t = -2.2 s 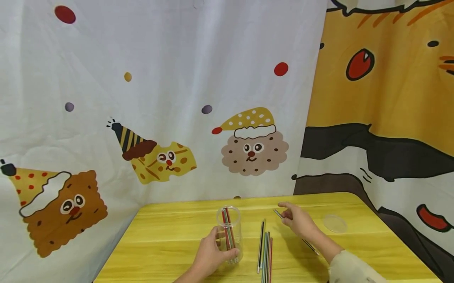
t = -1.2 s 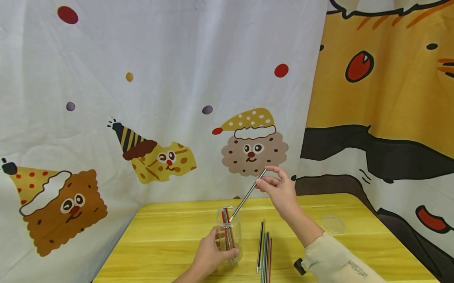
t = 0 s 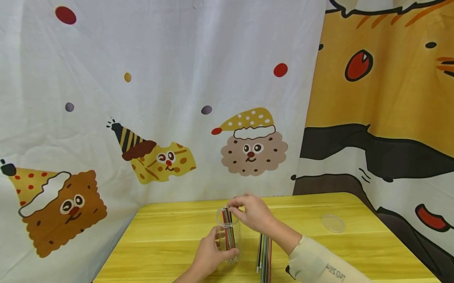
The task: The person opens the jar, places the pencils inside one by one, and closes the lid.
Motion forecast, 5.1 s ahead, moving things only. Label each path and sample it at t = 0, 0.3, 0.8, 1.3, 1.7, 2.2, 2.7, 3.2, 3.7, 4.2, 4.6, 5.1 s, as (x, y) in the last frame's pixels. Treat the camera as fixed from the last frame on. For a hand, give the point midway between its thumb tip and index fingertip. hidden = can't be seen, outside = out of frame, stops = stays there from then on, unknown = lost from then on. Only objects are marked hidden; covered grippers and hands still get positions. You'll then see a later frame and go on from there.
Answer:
red striped pencil: (270, 263) (270, 263) (270, 263) (270, 263) (270, 263) (281, 259) (294, 234) (264, 189) (238, 201) (233, 232) (232, 234) hidden
right hand: (229, 209) (229, 210) (231, 210) (252, 205) (273, 236) (278, 234) (280, 218) (275, 177) (243, 182) (230, 208) (229, 213) (248, 208)

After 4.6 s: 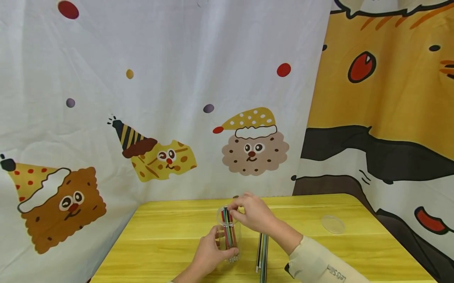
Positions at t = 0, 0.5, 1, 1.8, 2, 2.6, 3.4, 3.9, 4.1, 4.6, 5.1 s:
dark striped pencil: (267, 258) (267, 258) (267, 258) (290, 241) (279, 214) (246, 191) (231, 232) (230, 233) (229, 234) hidden hidden
right hand: (230, 212) (249, 208) (270, 238) (276, 216) (273, 196) (256, 168) (229, 209) (229, 213) (227, 212) (258, 217) (270, 233)

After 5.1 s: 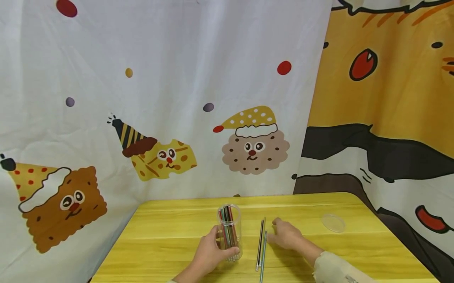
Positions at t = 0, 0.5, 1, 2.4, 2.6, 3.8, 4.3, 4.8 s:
light blue striped pencil: (264, 256) (274, 254) (285, 224) (235, 231) (236, 231) hidden hidden hidden
yellow pencil: (264, 237) (270, 240) (263, 239) (263, 239) (263, 239) (269, 236) (287, 227) (261, 183)
right hand: (270, 232) (277, 228) (271, 203) (232, 209) (234, 212) (275, 223) (283, 211) (267, 167)

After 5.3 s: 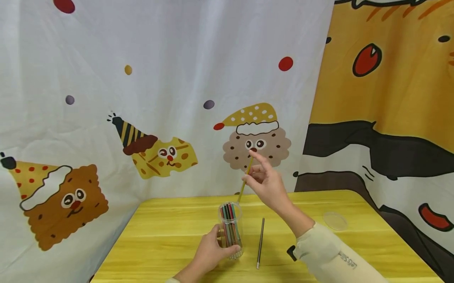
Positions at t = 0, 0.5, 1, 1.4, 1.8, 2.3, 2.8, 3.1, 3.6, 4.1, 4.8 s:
yellow pencil: (244, 184) (238, 205) (237, 227) (236, 228) (236, 229) (235, 229) (234, 229) hidden hidden hidden hidden
black striped pencil: (260, 243) (260, 243) (260, 243) (260, 243) (260, 243) (260, 243) (260, 243) (260, 243) (261, 243) (273, 225) (233, 201)
right hand: (248, 165) (235, 186) (233, 204) (231, 211) (232, 213) (233, 207) (232, 207) (236, 199) (263, 224) (260, 207) (234, 184)

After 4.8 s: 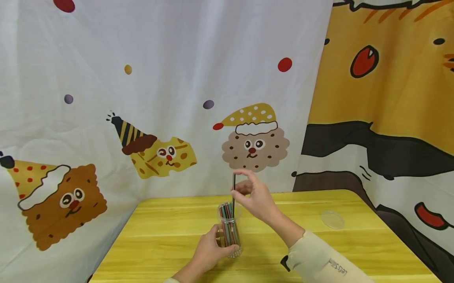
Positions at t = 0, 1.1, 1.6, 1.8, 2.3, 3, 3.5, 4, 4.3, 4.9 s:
black striped pencil: (233, 200) (233, 229) hidden hidden hidden hidden hidden hidden hidden hidden
clear round plastic lid: (333, 219) (333, 219) (332, 219) (332, 219) (332, 219) (245, 194) (229, 209) stops
right hand: (234, 183) (229, 208) (315, 200) (325, 210) (326, 218) (244, 195) (225, 213) (229, 215) (228, 216) (225, 218)

